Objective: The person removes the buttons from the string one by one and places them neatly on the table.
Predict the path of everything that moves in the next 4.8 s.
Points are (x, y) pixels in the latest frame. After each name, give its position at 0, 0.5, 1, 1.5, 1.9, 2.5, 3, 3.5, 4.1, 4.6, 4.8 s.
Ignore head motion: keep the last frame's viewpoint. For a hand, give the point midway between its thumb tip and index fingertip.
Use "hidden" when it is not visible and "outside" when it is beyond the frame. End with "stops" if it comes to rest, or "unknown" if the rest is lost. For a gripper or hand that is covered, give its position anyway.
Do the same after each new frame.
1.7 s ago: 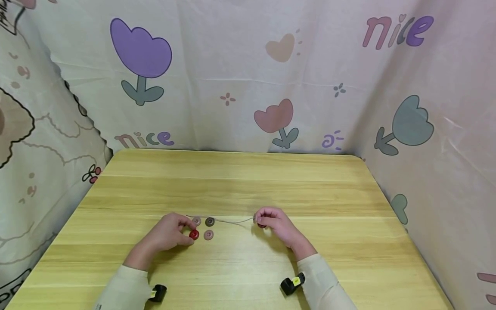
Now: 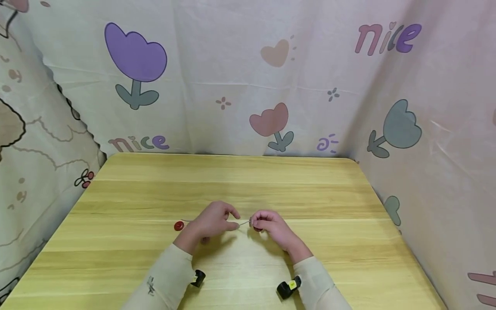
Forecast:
pink button: (250, 222) (251, 222) (251, 222) (251, 220) (251, 220) (248, 221) (241, 220) (234, 218) (225, 215) (216, 212) (213, 211)
thin string: (241, 224) (245, 223) (247, 220) (198, 219) (199, 219) (198, 220) (246, 220) (241, 220) (236, 218) (230, 216) (227, 215)
left hand: (235, 225) (241, 227) (240, 223) (246, 225) (248, 225) (243, 226) (237, 226) (230, 223) (220, 220) (211, 216) (208, 215)

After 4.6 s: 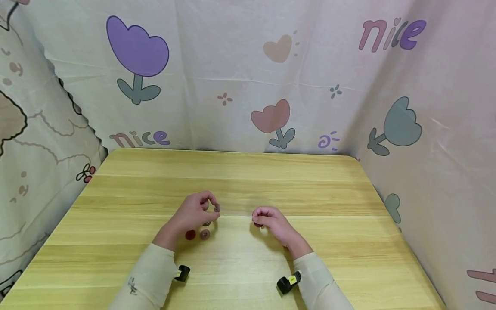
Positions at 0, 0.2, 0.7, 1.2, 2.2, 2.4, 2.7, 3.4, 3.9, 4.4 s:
pink button: (217, 208) (214, 207) (205, 204) (197, 203) (182, 202) (179, 201) (174, 200) (164, 206) (165, 219) (172, 229)
thin string: (231, 213) (229, 212) (225, 210) (223, 210) (220, 209) (220, 209) (219, 209) (218, 212) (228, 226) (229, 227)
left hand: (212, 213) (209, 211) (199, 208) (191, 206) (176, 204) (172, 205) (168, 204) (157, 209) (158, 222) (165, 233)

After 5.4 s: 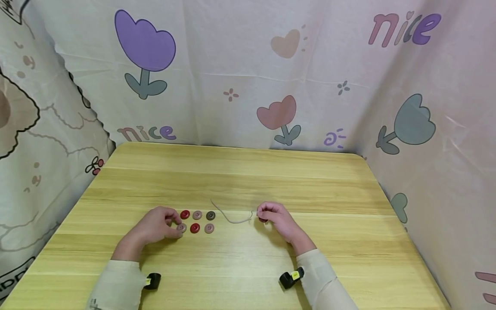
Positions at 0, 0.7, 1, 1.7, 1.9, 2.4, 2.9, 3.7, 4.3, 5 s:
dark maroon button: (263, 219) (263, 218) (263, 219) (263, 219) (263, 219) (262, 219) (261, 220) (256, 219) (254, 216) (250, 217)
thin string: (233, 222) (232, 222) (233, 222) (233, 222) (233, 222) (243, 220) (251, 215) (249, 216) stops
left hand: (175, 232) (183, 222) (193, 215) (220, 209) (227, 211) (242, 212) (248, 215) (243, 215) stops

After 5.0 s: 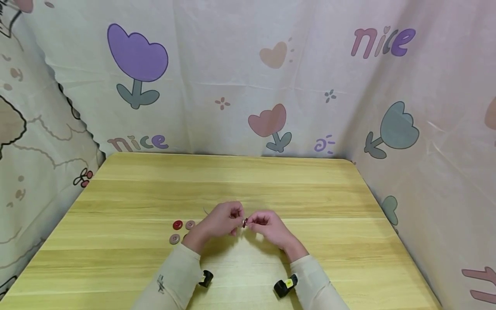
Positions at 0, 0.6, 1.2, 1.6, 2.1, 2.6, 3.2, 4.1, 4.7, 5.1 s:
dark maroon button: (245, 223) (248, 221) (248, 220) (247, 219) (243, 218) (237, 216) (228, 212) (214, 208) (202, 205) (194, 203)
thin string: (241, 220) (243, 220) (241, 219) (240, 218) (237, 218) (242, 218) (237, 216) (228, 213) (222, 212) (219, 211)
left hand: (237, 223) (236, 218) (243, 221) (243, 224) (238, 223) (233, 221) (223, 216) (208, 211) (197, 208) (188, 206)

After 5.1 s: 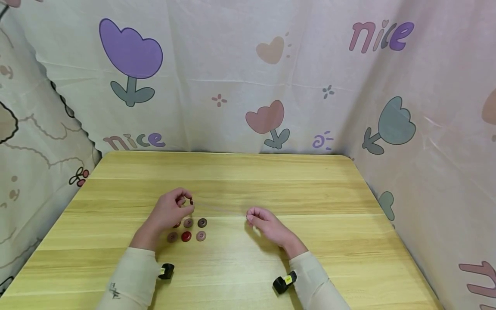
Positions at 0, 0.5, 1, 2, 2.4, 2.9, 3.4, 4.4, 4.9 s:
dark maroon button: (191, 201) (183, 200) (176, 199) (159, 198) (167, 202) (180, 213) (188, 230) (196, 249) (198, 250)
left hand: (185, 205) (176, 203) (169, 202) (152, 200) (160, 205) (174, 217) (182, 235) (190, 254) (192, 256)

